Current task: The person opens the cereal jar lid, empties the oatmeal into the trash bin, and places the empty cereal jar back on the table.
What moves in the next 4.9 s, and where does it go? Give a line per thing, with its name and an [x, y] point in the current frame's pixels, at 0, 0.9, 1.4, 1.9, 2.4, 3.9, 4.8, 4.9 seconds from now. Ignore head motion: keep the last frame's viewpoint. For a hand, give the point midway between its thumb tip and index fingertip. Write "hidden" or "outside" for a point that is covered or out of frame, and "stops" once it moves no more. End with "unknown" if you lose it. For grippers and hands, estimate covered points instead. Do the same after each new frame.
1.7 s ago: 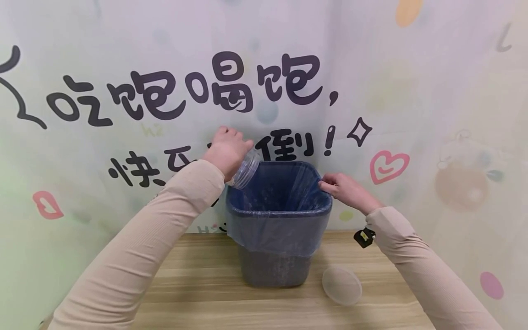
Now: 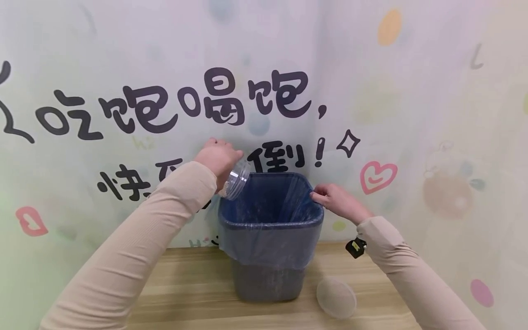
left hand: [226, 172] [231, 173] [233, 173] [233, 173] [233, 174] [239, 168] stops

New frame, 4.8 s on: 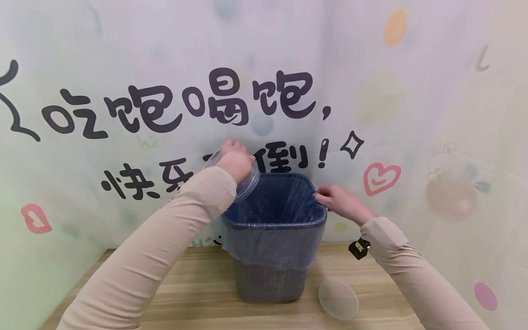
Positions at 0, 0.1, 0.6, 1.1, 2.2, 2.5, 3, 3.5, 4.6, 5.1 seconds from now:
clear plastic cereal jar: [233, 172] [233, 173] [233, 173] [233, 173] [233, 174] [235, 174] [236, 173] [242, 174] [247, 173] [253, 176]
left hand: [247, 167] [246, 167] [248, 167] [250, 165] [251, 167] [253, 168] [258, 168] [263, 169] [262, 177] [267, 169]

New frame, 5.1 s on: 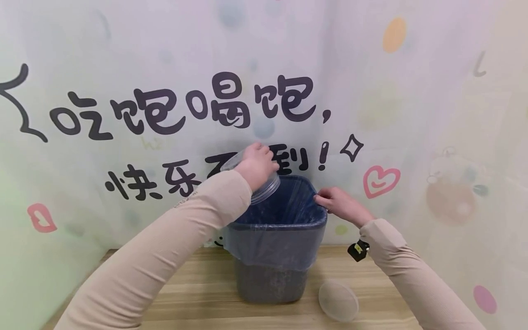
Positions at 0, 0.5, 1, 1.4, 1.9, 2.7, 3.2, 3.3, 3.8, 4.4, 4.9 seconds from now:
clear plastic cereal jar: [254, 177] [251, 177] [249, 177] [242, 173] [231, 176] [214, 175] [200, 185] [199, 187] [190, 219] [190, 243] [193, 266]

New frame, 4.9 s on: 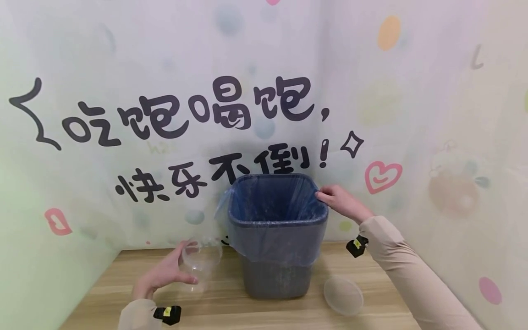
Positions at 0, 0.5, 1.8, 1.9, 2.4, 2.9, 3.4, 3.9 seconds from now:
clear plastic cereal jar: [200, 263] [204, 272] [207, 292] [207, 292] [207, 295] stops
left hand: [197, 261] [201, 269] [202, 290] [202, 290] [202, 291] [201, 288] [195, 283] [192, 269]

